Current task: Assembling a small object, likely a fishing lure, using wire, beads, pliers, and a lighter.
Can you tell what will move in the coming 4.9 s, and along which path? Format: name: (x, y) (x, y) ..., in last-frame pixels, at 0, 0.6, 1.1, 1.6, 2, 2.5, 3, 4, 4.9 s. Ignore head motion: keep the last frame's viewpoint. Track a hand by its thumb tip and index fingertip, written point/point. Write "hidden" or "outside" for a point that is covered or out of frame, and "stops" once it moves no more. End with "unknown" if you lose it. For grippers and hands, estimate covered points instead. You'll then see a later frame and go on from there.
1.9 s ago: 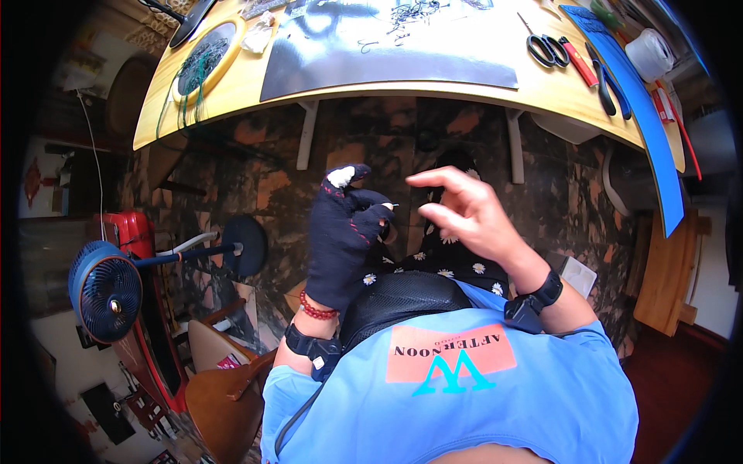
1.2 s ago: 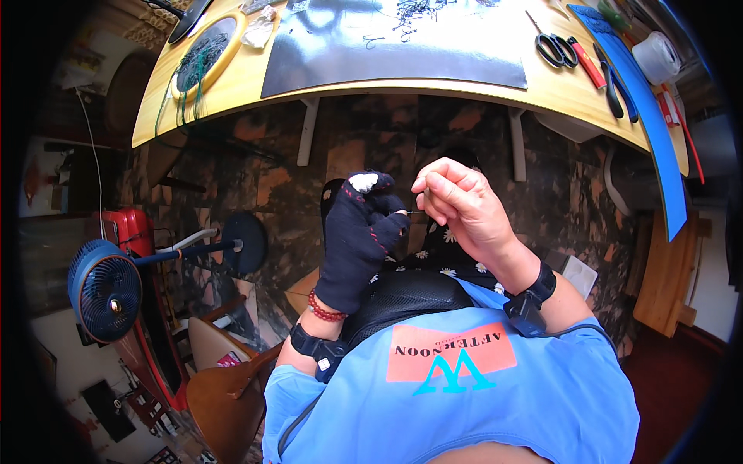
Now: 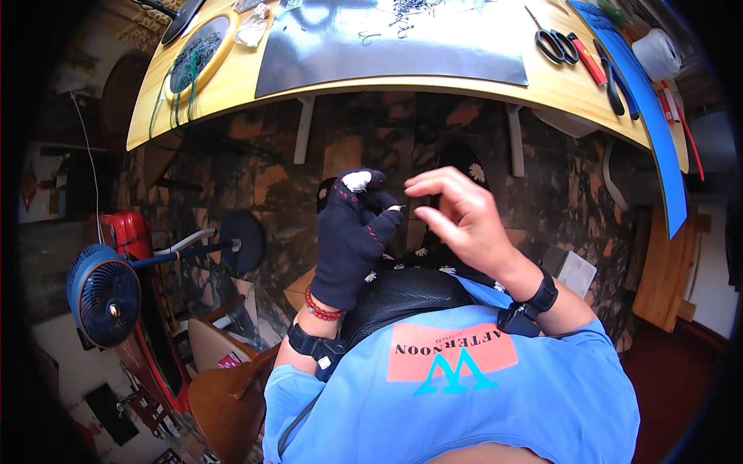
fishing hook with green cord: (402, 208) (410, 214) (409, 224) (426, 232) (426, 230) (420, 214) (414, 195) (418, 216) (422, 202)
left hand: (395, 212)/(376, 178) (400, 218)/(383, 182) (402, 226)/(398, 207) (418, 237)/(418, 218) (416, 234)/(418, 220) (368, 435)/(377, 407) (403, 212)/(402, 202) (404, 220)/(411, 219) (375, 196)/(394, 203)
right hand: (430, 203)/(427, 185) (415, 210)/(418, 211) (445, 273)/(449, 265) (528, 454)/(526, 448) (488, 430)/(483, 428) (453, 276)/(455, 271) (453, 192)/(453, 181) (432, 218)/(433, 213) (434, 203)/(440, 204)

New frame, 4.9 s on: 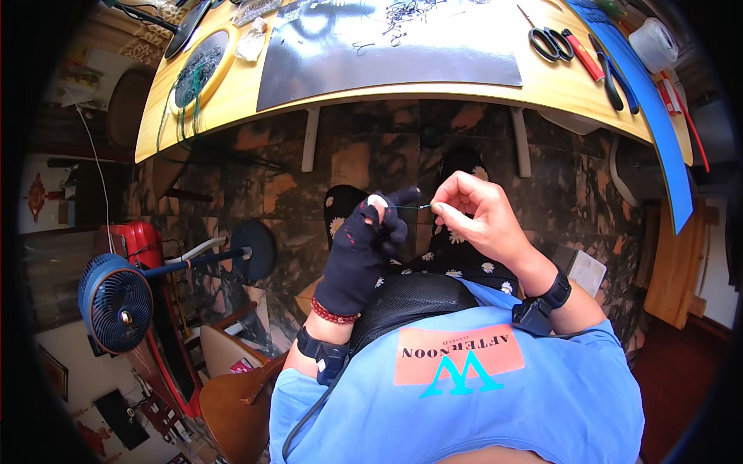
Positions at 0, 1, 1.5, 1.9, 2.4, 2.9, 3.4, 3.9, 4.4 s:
left hand: (377, 203)/(396, 210) (420, 228)/(417, 222) (417, 226)/(425, 228) (399, 209)/(402, 236) (388, 199)/(381, 231) (371, 197)/(368, 229) (411, 216)/(419, 198) (420, 221)/(424, 214) (420, 221)/(423, 216)
right hand: (436, 208)/(441, 208) (434, 222)/(439, 217) (437, 215)/(443, 215) (436, 227)/(441, 219) (440, 227)/(445, 219) (445, 224)/(449, 217) (449, 218)/(453, 215) (450, 215)/(455, 211) (445, 212)/(449, 208)

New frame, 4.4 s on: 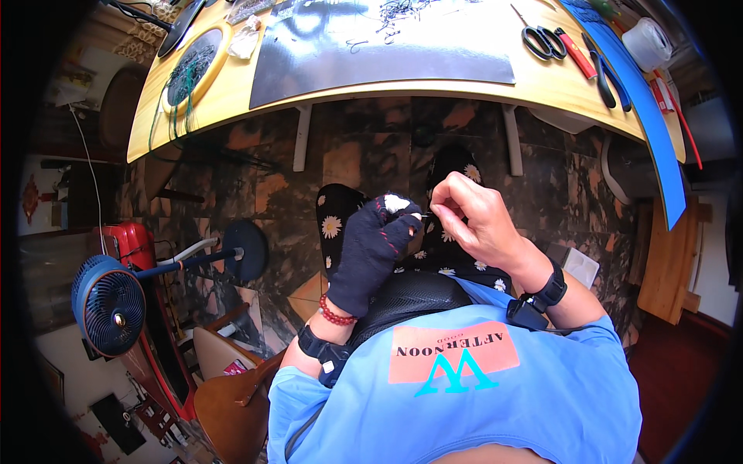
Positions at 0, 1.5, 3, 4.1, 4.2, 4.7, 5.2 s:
fishing hook with green cord: (425, 215) (407, 209) (381, 189) (391, 188) (388, 191) (393, 209) (403, 208)
blue-handled pliers: (601, 64) (606, 74) (418, 199) (428, 200) (426, 202) (425, 214) (431, 207)
left hand: (414, 219)/(416, 214) (398, 216)/(400, 217) (377, 207)/(368, 200) (350, 197)/(369, 194) (336, 197)/(354, 193) (355, 202)/(368, 199) (365, 202)/(379, 212)
right hand: (438, 209)/(442, 205) (598, 75)/(613, 78) (429, 219)/(421, 206) (425, 217)/(441, 213) (423, 222)/(438, 217) (423, 229)/(440, 227) (429, 219)/(445, 219)

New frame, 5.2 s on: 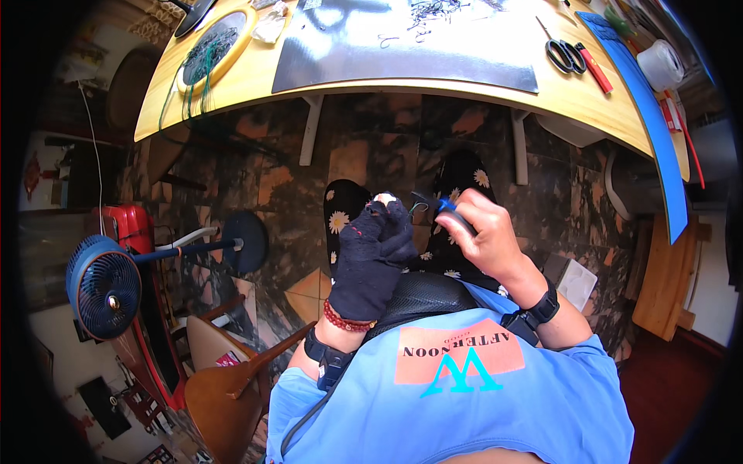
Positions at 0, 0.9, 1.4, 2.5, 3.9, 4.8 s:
fishing hook with green cord: (416, 208) hidden hidden (373, 213) (383, 221) (389, 219)
blue-handled pliers: (445, 208) (425, 232) (424, 228) (423, 216) (420, 238) (428, 239)
left hand: (377, 198)/(391, 210) (342, 206)/(351, 195) (342, 201)/(357, 200) (319, 204)/(334, 201) (332, 207)/(346, 208) (325, 194)/(336, 206)
right hand: (441, 220)/(456, 221) (427, 254)/(421, 247) (429, 251)/(435, 233) (430, 236)/(436, 221) (421, 254)/(428, 270) (425, 256)/(439, 270)

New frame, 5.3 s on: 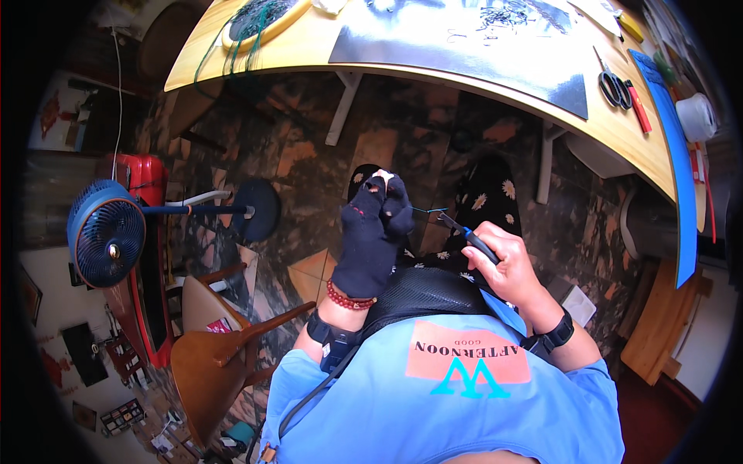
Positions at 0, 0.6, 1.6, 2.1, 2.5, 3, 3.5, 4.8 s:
fishing hook with green cord: (437, 211) (466, 197) (452, 203) (435, 195) (440, 198) (441, 192) (435, 196) (436, 199)
blue-handled pliers: (468, 234) (499, 218) (486, 223) (624, 166) (652, 126) (649, 121) stops
black-handled scissors: (611, 82) (611, 82) (611, 82) (611, 82) (611, 82) (611, 82) (613, 77) (468, 229)
left hand: (371, 178)/(392, 184) (345, 181)/(333, 165) (440, 208)/(441, 200) (425, 197)/(425, 190) (425, 196)/(428, 195) (426, 196)/(426, 190) (427, 205)/(420, 193) (436, 211)/(432, 202)
right hand: (464, 253)/(470, 257) (494, 234)/(505, 230) (485, 240)/(499, 234) (614, 187)/(614, 188) (648, 133)/(658, 140) (641, 105)/(650, 107) (616, 91)/(619, 67) (476, 244)/(470, 224)

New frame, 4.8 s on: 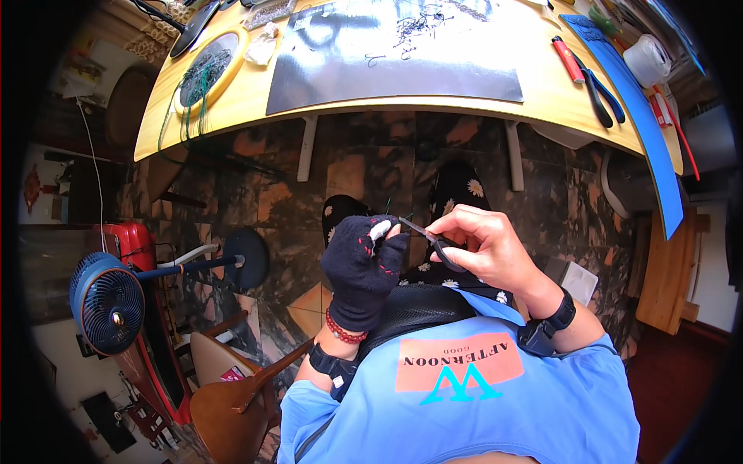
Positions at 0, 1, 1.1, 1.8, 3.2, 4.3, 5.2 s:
fishing hook with green cord: (394, 219) (387, 220) (387, 219) (403, 220) (421, 229) stops
black-handled scissors: (433, 240) (528, 84) stops
red lighter: (568, 60) (568, 60) (568, 60) (564, 40) (440, 216) (443, 226) (459, 201)
left hand: (397, 230)/(390, 223) (374, 222)/(373, 215) (372, 222)/(370, 215) (388, 227)/(389, 225) (413, 235)/(414, 234) stops
right hand: (444, 253)/(433, 235) (549, 73)/(548, 67) (554, 66)/(555, 61) (558, 55)/(569, 52) (428, 228)/(435, 228) (441, 198)/(438, 222) (465, 176)/(459, 197)

